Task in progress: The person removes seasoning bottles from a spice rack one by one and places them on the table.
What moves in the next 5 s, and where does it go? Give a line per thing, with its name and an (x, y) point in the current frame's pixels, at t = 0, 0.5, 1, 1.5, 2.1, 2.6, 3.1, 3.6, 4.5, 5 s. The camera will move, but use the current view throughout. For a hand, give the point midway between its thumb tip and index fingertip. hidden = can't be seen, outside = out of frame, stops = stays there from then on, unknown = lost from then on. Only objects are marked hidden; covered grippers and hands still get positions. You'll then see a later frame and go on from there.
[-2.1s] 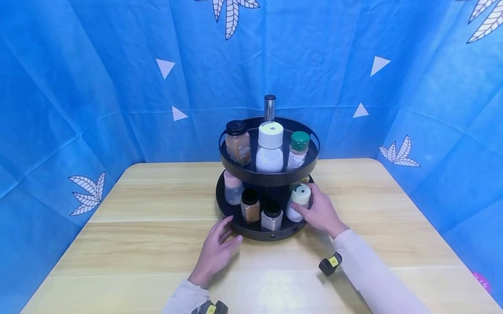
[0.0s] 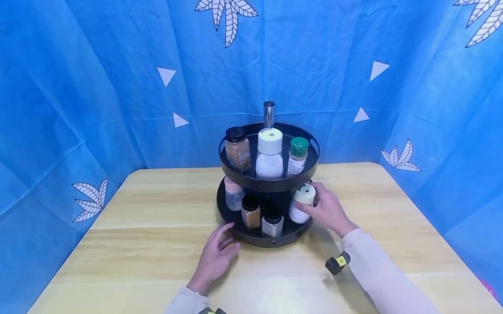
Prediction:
small white seasoning bottle with pale green cap: (302, 203) (303, 201) (305, 200) (307, 197) (311, 196) (316, 194) (322, 194) (327, 194) (335, 197) (335, 199)
right hand: (299, 196) (300, 193) (302, 191) (303, 189) (308, 188) (313, 186) (320, 185) (324, 186) (332, 188) (333, 190)

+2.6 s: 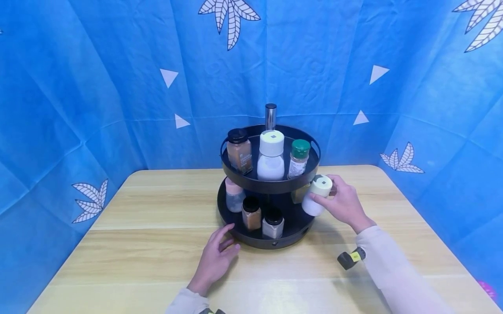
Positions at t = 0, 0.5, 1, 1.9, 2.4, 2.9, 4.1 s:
small white seasoning bottle with pale green cap: (317, 195) (322, 195) (328, 195) (335, 198) (335, 201) (334, 204) (332, 209)
right hand: (314, 188) (320, 187) (325, 188) (333, 190) (334, 192) (332, 196) (329, 202)

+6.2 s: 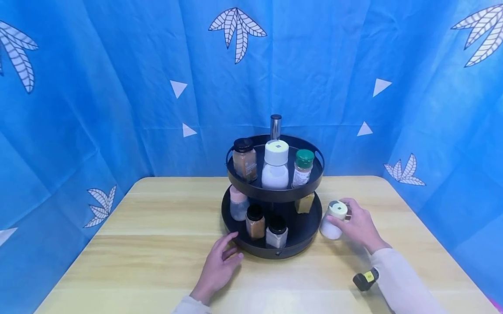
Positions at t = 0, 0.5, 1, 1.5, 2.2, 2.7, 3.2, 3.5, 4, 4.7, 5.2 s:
right hand: (331, 210) (335, 201) (334, 194) (322, 194) (294, 209) (286, 213) (277, 221) (273, 226) (271, 229) stops

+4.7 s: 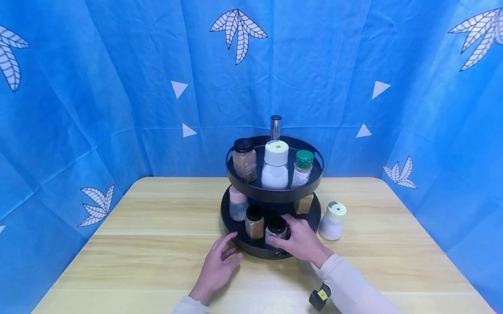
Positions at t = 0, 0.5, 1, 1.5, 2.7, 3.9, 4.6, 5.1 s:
black-lidded square jar of whitish powder: (276, 233) (276, 232) (276, 232) (278, 230) (285, 225) (292, 220) (300, 217) (306, 216)
right hand: (268, 229) (268, 228) (269, 227) (272, 225) (280, 220) (286, 212) (295, 209) (301, 208)

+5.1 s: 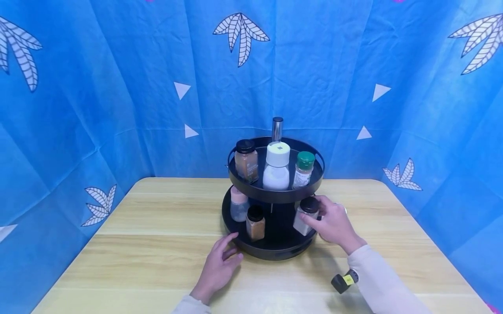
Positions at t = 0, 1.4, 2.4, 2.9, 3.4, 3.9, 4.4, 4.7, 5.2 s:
black-lidded square jar of whitish powder: (307, 216) (320, 217) (329, 222) (333, 225) (331, 231) (330, 237) stops
right hand: (302, 209) (317, 209) (327, 215) (331, 218) (329, 223) (326, 231) (324, 233) (324, 230) (328, 225)

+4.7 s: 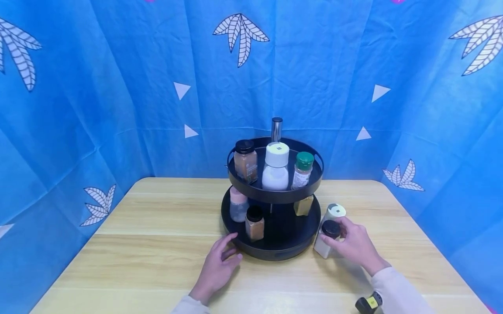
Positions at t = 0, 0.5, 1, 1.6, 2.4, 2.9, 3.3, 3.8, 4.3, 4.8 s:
left hand: (236, 245) (239, 245) (275, 253) (280, 255) (232, 238) (224, 225) (251, 244) (232, 240) stops
right hand: (324, 231) (327, 226) (330, 216) (330, 213) (339, 212) (340, 212) (337, 214) (340, 215) (335, 215) (320, 215)

